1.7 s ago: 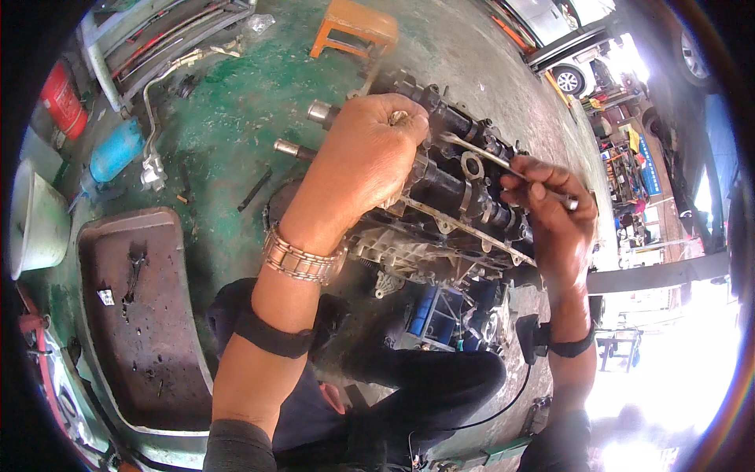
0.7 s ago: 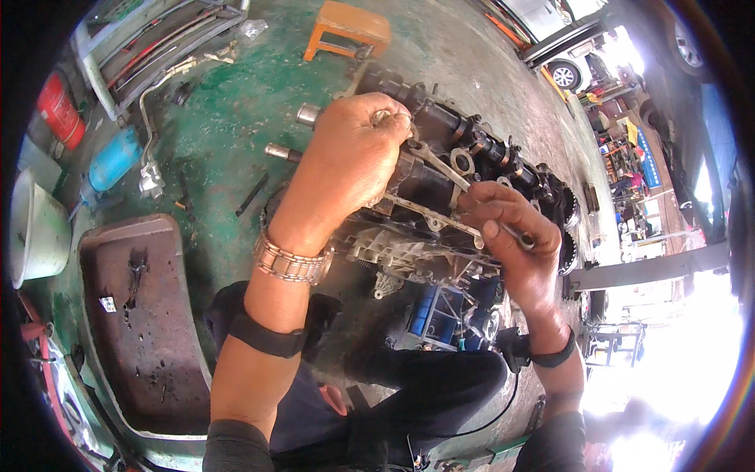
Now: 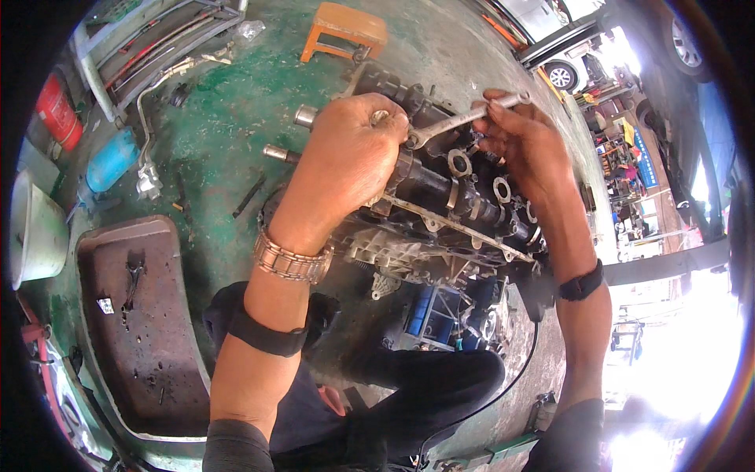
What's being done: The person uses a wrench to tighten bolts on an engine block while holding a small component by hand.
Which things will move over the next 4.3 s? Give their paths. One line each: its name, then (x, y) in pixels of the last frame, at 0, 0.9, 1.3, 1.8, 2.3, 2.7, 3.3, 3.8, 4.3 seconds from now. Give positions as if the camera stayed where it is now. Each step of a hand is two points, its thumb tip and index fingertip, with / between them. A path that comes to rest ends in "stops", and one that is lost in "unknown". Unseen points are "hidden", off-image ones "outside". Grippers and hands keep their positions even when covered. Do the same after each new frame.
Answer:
silver combination wrench: (470, 116) (555, 278) (448, 320) (445, 327) (442, 329) (438, 327) stops
small off-white component: (379, 117) (386, 123) (381, 136) (358, 125) (359, 127) (351, 117) (352, 124) (356, 128) (353, 121)
left hand: (404, 116)/(405, 123) (392, 123)/(400, 112) (390, 141)/(392, 122) (379, 136)/(375, 130) (382, 135)/(379, 123) (377, 128)/(370, 119) (381, 129)/(371, 121) (385, 134)/(374, 124) (380, 128)/(369, 121)
right hand: (494, 106)/(486, 96) (501, 286)/(493, 270) (424, 330)/(426, 321) (428, 335)/(430, 324) (426, 336)/(430, 325) (424, 335)/(427, 324) (426, 330)/(429, 320) stops

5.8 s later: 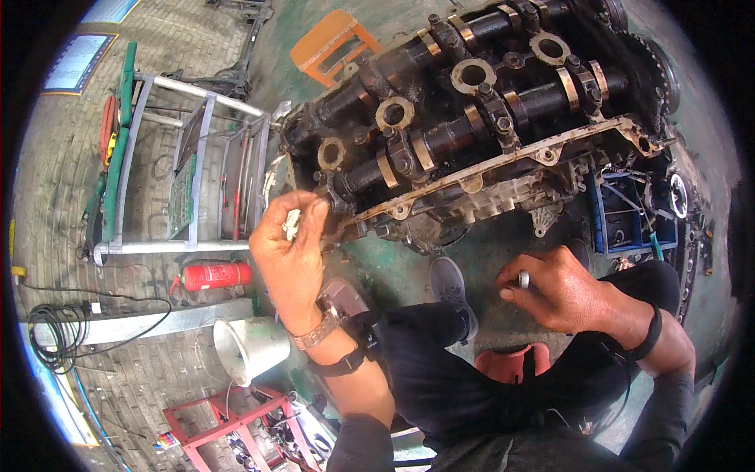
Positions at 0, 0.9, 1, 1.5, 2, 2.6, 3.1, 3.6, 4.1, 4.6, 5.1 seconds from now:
small off-white component: (291, 223) (300, 221) (299, 221) (299, 222) (296, 225) (291, 196) (292, 194) (291, 193) (286, 192) (284, 195) (290, 197)
left hand: (324, 207)/(316, 201) (329, 207)/(321, 202) (327, 204)/(319, 200) (330, 207)/(320, 202) (329, 204)/(321, 200) (314, 180)/(310, 169) (319, 179)/(313, 175) (319, 172)/(311, 174) (312, 175)/(306, 174) (309, 170)/(303, 173) (322, 170)/(313, 176)

